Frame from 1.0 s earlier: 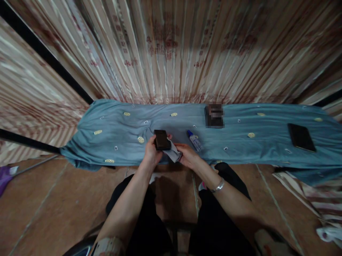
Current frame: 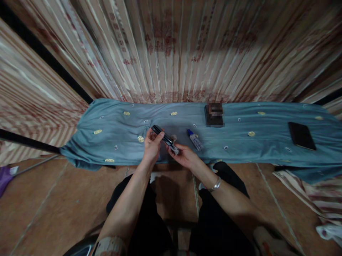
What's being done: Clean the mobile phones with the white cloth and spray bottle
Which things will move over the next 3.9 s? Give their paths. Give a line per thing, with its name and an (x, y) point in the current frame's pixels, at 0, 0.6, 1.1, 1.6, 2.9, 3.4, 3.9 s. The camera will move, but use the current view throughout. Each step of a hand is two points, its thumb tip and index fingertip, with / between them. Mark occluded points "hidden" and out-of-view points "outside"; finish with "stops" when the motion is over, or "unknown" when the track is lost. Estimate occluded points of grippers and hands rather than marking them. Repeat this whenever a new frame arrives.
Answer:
black flip phone: (162, 136) (162, 135) (166, 138) (165, 137) (184, 148) (179, 144) (184, 145)
small white cloth: (175, 147) (174, 150) (182, 133) (168, 145) (196, 125) (183, 129) (189, 128)
left hand: (164, 132)/(158, 129) (166, 134)/(155, 123) (162, 131)/(165, 134) (164, 133)/(167, 139) (180, 145)/(187, 141) (175, 142)/(183, 138) (182, 142)/(188, 138)

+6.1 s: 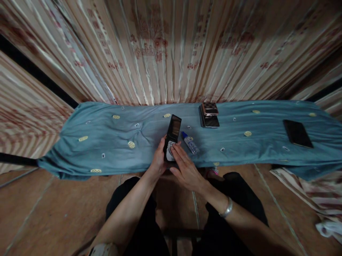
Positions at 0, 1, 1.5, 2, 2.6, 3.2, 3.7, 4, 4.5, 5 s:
black flip phone: (172, 139) (179, 137) (181, 145) (180, 146) (181, 145) (176, 142) (175, 140) (173, 138) (173, 136) (169, 135)
small white cloth: (170, 150) (174, 141) (183, 131) (182, 131) (190, 127) (183, 134) (173, 138) (169, 142) (169, 138) (163, 149)
left hand: (164, 137)/(172, 134) (170, 139)/(178, 137) (180, 145)/(181, 139) (178, 145)/(181, 141) (176, 142)/(180, 139) (172, 140)/(177, 137) (165, 136)/(177, 134) (163, 135)/(173, 134) (165, 138)/(171, 135) unknown
right hand: (170, 168)/(172, 147) (175, 155)/(175, 136) (181, 144)/(185, 126) (181, 144)/(184, 126) (190, 136)/(194, 121) (181, 145)/(184, 130) (172, 155)/(173, 137) (170, 160)/(170, 140) (169, 156)/(169, 137) (162, 169)/(161, 148)

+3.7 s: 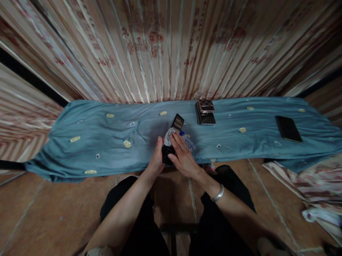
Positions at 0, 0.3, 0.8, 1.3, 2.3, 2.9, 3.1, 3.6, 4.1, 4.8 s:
black flip phone: (172, 139) (170, 136) (170, 134) (165, 134) (156, 132) (166, 134) (169, 136) (166, 136) (168, 140) (164, 140)
small white cloth: (169, 137) (166, 140) (166, 137) (159, 148) (159, 151) (169, 142) (169, 142) (169, 142) (168, 143) (165, 141)
right hand: (169, 154)/(170, 135) (167, 158)/(166, 139) (166, 155)/(165, 135) (160, 168)/(157, 147) (161, 172)/(162, 151) (171, 153)/(171, 136) (170, 152)/(168, 137) (172, 150)/(169, 137) (171, 148)/(167, 137) (168, 145)/(164, 136)

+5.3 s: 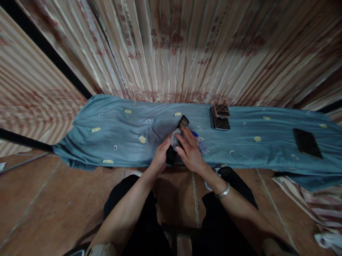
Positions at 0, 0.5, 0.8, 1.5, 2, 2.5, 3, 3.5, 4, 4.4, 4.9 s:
black flip phone: (176, 139) (174, 144) (173, 146) (177, 145) (169, 135) (169, 133) (168, 134) (166, 136) (166, 131) (165, 130) (176, 134)
small white cloth: (176, 139) (172, 135) (170, 136) (191, 126) (176, 133) (173, 140) (175, 140) (165, 130) (166, 136) (170, 144) (173, 143)
left hand: (172, 138)/(176, 134) (168, 138)/(174, 137) (168, 138)/(175, 139) (172, 145)/(176, 140) (166, 134)/(169, 131) (166, 137)/(167, 130) (163, 135)/(166, 130) (159, 133)/(166, 128) (159, 131)/(169, 128) (155, 127)/(167, 128) (164, 131)/(176, 130)
right hand: (177, 147)/(174, 134) (174, 145)/(170, 132) (173, 144)/(169, 133) (192, 122)/(189, 125) (174, 129)/(175, 133) (171, 134)/(172, 135) (171, 133)/(174, 135) (164, 138)/(166, 126) (165, 144)/(164, 132) (171, 150)/(168, 136) (174, 148)/(171, 134)

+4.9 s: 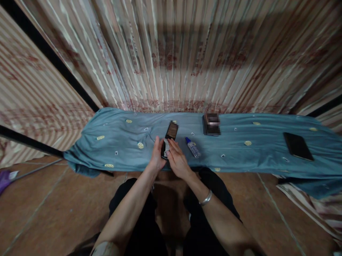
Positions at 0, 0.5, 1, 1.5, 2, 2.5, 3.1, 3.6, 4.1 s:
black flip phone: (169, 139) (169, 148) (160, 163) (165, 151) (165, 138) (163, 136) (169, 141) (167, 134) (167, 135)
small white cloth: (167, 147) (163, 151) (171, 136) (178, 136) (170, 147) (175, 160) (168, 151) (163, 137) (164, 139)
left hand: (159, 137)/(169, 136) (163, 149)/(166, 146) (159, 164)/(160, 154) (158, 155)/(160, 146) (161, 139)/(162, 134) (156, 136)/(163, 132) (159, 137)/(169, 142) (161, 140)/(168, 135) (161, 138)/(166, 135)
right hand: (167, 152)/(165, 140) (165, 156)/(159, 144) (169, 137)/(168, 136) (174, 128)/(174, 134) (168, 141)/(166, 146) (175, 159)/(173, 164) (170, 160)/(165, 149) (166, 146)/(162, 135) (167, 144)/(163, 135)

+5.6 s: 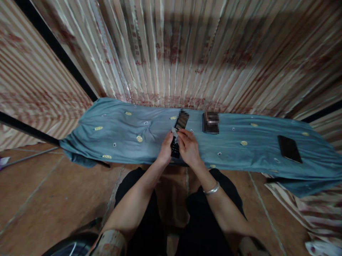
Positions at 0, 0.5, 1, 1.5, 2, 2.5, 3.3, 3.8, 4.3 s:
black flip phone: (178, 134) (184, 134) (180, 134) (176, 135) (176, 133) (173, 138) (177, 143) (170, 137) (164, 134)
small white cloth: (175, 133) (180, 131) (182, 131) (178, 132) (171, 134) (172, 133) (194, 135) (179, 145) (172, 154)
left hand: (173, 133)/(176, 131) (178, 134)/(182, 129) (174, 133)/(179, 129) (170, 132)/(175, 130) (174, 141)/(177, 136) (172, 146)/(175, 139) (173, 143)/(174, 138) (165, 136)/(168, 132) (159, 134)/(163, 130)
right hand: (180, 138)/(174, 133) (185, 136)/(179, 130) (187, 137)/(181, 132) (182, 138)/(177, 134) (177, 141)/(169, 134) (176, 141)/(170, 134) (192, 130)/(192, 130) (175, 137)/(176, 136) (167, 146)/(167, 151)

